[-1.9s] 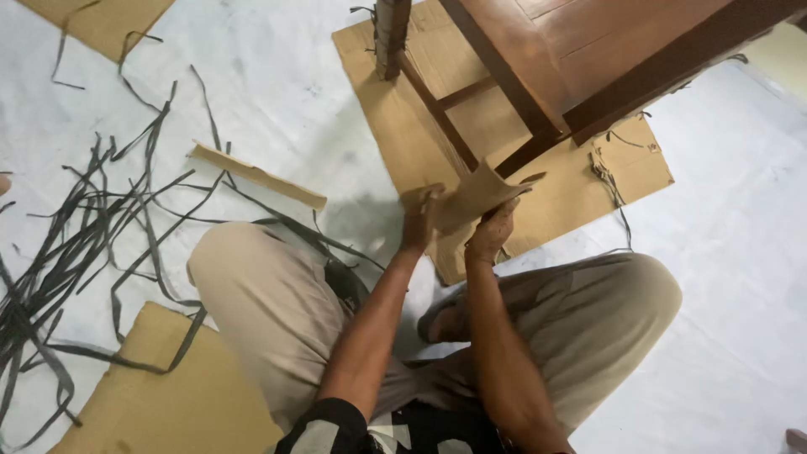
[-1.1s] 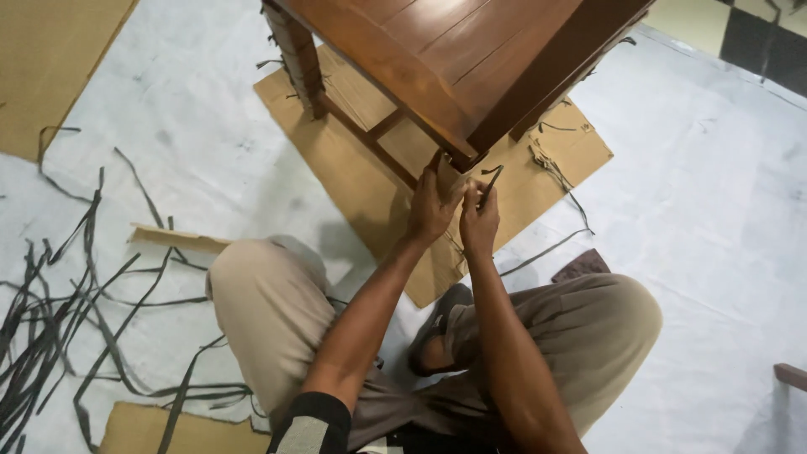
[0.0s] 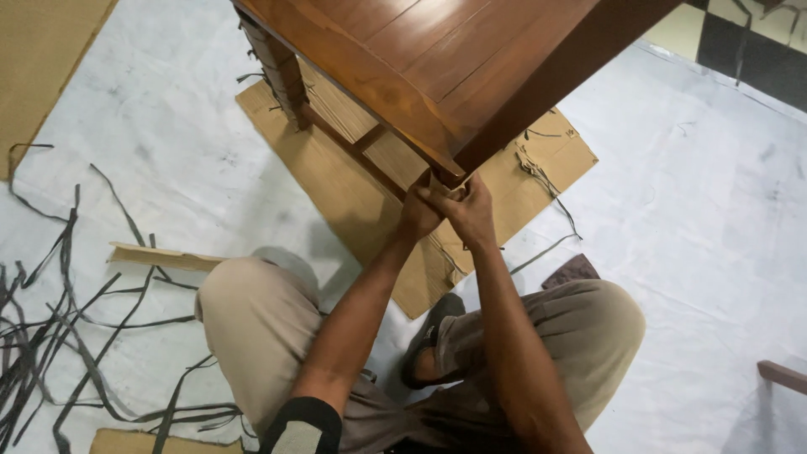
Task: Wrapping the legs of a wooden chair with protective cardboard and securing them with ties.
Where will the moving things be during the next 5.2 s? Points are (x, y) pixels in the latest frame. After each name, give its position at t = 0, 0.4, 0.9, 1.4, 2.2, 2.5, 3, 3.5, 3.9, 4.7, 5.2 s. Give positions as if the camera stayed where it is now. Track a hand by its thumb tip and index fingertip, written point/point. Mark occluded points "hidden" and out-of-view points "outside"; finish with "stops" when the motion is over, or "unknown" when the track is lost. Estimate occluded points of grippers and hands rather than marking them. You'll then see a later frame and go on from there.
small cardboard wrap: (445, 190) (447, 190) (443, 191) (442, 192) (443, 209) stops
black tie strip: (454, 193) (452, 190) (451, 191) (430, 182) (427, 202) (433, 211) (425, 220) (431, 219) (429, 223) (436, 220) (432, 217)
left hand: (443, 178)/(451, 167) (430, 192)/(441, 161) (426, 165)/(432, 169) (416, 173)/(419, 175) (430, 193)/(431, 195) (436, 203)/(434, 205) (436, 216)/(431, 213) (433, 228)/(431, 221) (435, 234)/(434, 223) (433, 233)/(429, 219) (426, 215)/(423, 217)
right hand: (426, 196)/(447, 164) (439, 195)/(452, 178) (438, 200)/(448, 179) (435, 196)/(447, 177) (451, 212)/(456, 207) (443, 221)/(440, 223) (425, 233)/(424, 240) (440, 212)/(440, 218) (436, 215)/(436, 217) (440, 222)/(437, 213) (435, 223)/(433, 221)

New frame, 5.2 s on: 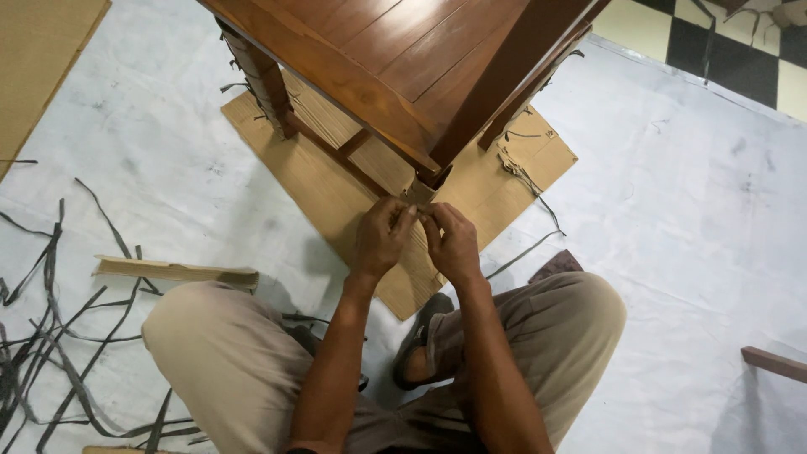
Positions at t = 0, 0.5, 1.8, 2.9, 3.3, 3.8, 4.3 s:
black tie strip: (419, 212) (418, 213) (425, 214) (426, 196) (425, 194) (417, 196) (424, 204)
left hand: (412, 210)/(410, 213) (405, 194)/(414, 204) (419, 220)/(414, 217) (399, 184)/(404, 190) (400, 194)/(405, 202) (383, 180)/(388, 184) (421, 207)/(423, 211)
right hand: (422, 217)/(420, 215) (427, 216)/(425, 216) (430, 217)/(428, 212) (448, 204)/(449, 208) (442, 192)/(443, 197) (433, 206)/(431, 209) (433, 210)/(427, 201)

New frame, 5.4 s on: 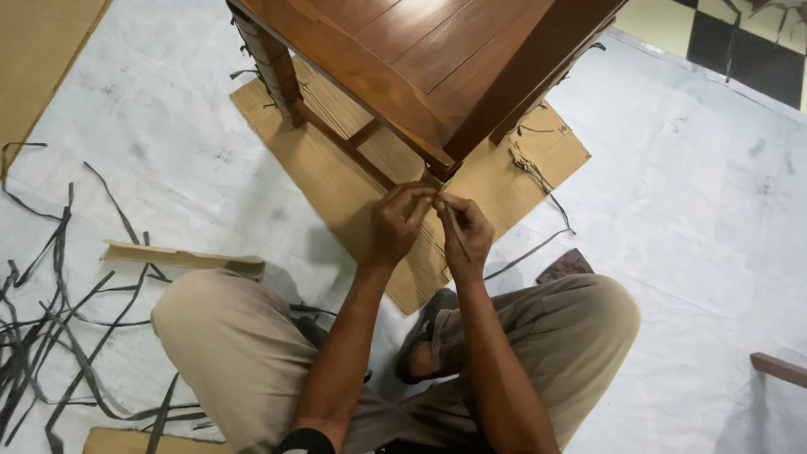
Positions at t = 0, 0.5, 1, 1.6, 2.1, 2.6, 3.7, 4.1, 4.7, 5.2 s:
small cardboard wrap: (432, 183) (432, 183) (432, 183) (432, 183) (432, 183) (432, 183) (428, 180) (429, 182) (425, 200) (425, 200)
black tie strip: (443, 202) (445, 188) (436, 191) (432, 195) stops
left hand: (428, 198)/(435, 195) (429, 196)/(435, 192) (428, 198)/(434, 192) (427, 197)/(427, 190) (426, 196)/(426, 197) (415, 176)/(415, 182) (446, 191)/(418, 175) (446, 201)/(425, 172) (413, 258)/(412, 253) (414, 281)/(413, 278)
right hand: (439, 203)/(441, 201) (443, 198)/(443, 194) (443, 203)/(439, 194) (435, 209)/(429, 206) (430, 212)/(431, 203) (442, 210)/(445, 212) (440, 226)/(438, 239) (425, 245)/(424, 254) (418, 274)/(423, 275) (436, 279)/(440, 273)

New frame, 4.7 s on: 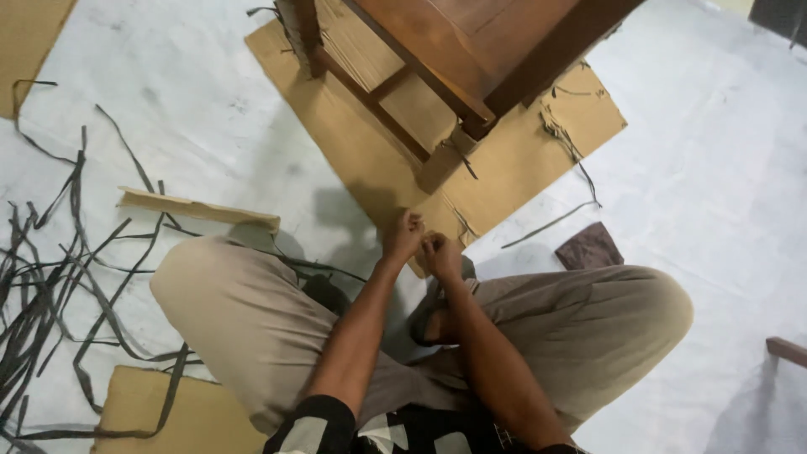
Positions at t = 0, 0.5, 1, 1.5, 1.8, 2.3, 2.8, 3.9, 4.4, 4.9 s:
black tie strip: (559, 219) (559, 219) (568, 221) (457, 195) (465, 187) (464, 207) (459, 217) (478, 137) (439, 142) (445, 185)
left hand: (422, 223)/(420, 218) (420, 247)/(419, 243) (419, 251)/(421, 246) (438, 220)/(434, 219) (433, 227)/(433, 225) (443, 244)/(438, 234) (444, 221)/(443, 220) (422, 133)/(441, 98) (417, 151)/(420, 149) (420, 176)/(421, 175)
right hand: (425, 240)/(430, 242) (443, 246)/(448, 241) (497, 242)/(504, 236) (435, 245)/(427, 241) (422, 255)/(423, 255) (461, 224)/(458, 223) (437, 226)/(455, 206) (479, 140)/(481, 153) (478, 149)/(482, 168) (464, 187)/(459, 185)

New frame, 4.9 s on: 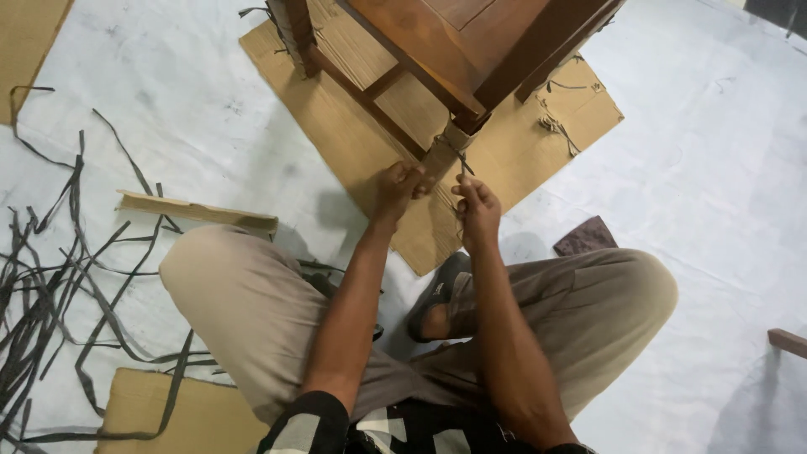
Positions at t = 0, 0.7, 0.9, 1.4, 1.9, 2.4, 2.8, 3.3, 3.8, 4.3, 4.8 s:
black tie strip: (448, 177) (436, 189) (437, 197) (438, 179) (442, 179) (440, 174) (441, 172) (450, 174) stops
left hand: (423, 171)/(423, 171) (439, 179)/(434, 183) (444, 182)/(437, 187) (441, 195)/(441, 190) (444, 195)/(443, 180) (438, 181)/(438, 176) (428, 160)/(435, 172) (445, 169)/(445, 167) (443, 171)/(442, 169) (447, 186)/(448, 170) (441, 178)/(443, 178)
right hand: (467, 182)/(461, 180) (434, 197)/(430, 203) (445, 193)/(438, 206) (438, 175)/(441, 178) (445, 179)/(444, 184) (450, 181)/(446, 179) (449, 178)/(449, 181) (453, 178)/(456, 175) (448, 176)/(449, 177) (446, 180)/(448, 179) (453, 179)/(451, 173)

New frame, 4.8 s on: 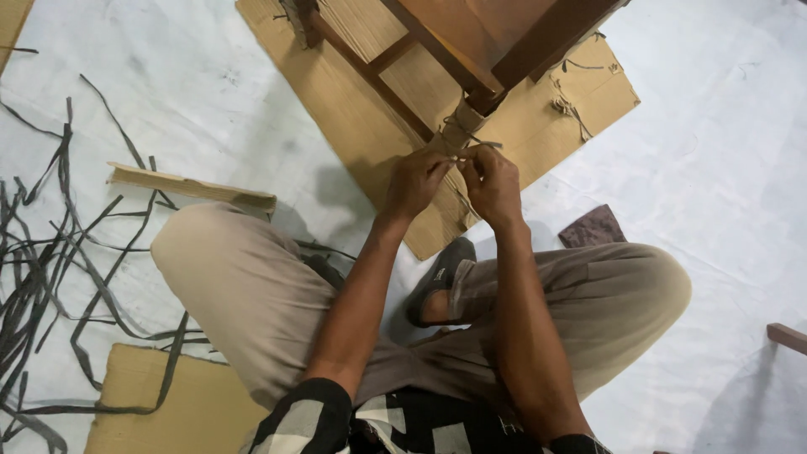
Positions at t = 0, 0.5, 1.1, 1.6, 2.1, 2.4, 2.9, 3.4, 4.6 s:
black tie strip: hidden hidden (322, 248) (322, 248) (322, 248) (322, 248) (299, 235) (305, 195) (415, 175)
left hand: (449, 163)/(451, 163) (439, 156)/(438, 162) (443, 160)/(438, 156) (423, 186)/(421, 186) (385, 207)/(378, 200) (327, 223)/(324, 220) (264, 260)/(266, 262) (258, 203)/(246, 192) (382, 178)/(380, 176)
right hand: (461, 164)/(459, 158) (483, 141)/(490, 143) (498, 141)/(497, 140) (457, 190)/(453, 191) (406, 210)/(403, 216) (345, 232)/(348, 236) (310, 250)/(310, 248) (310, 199)/(298, 201) (432, 192)/(438, 203)

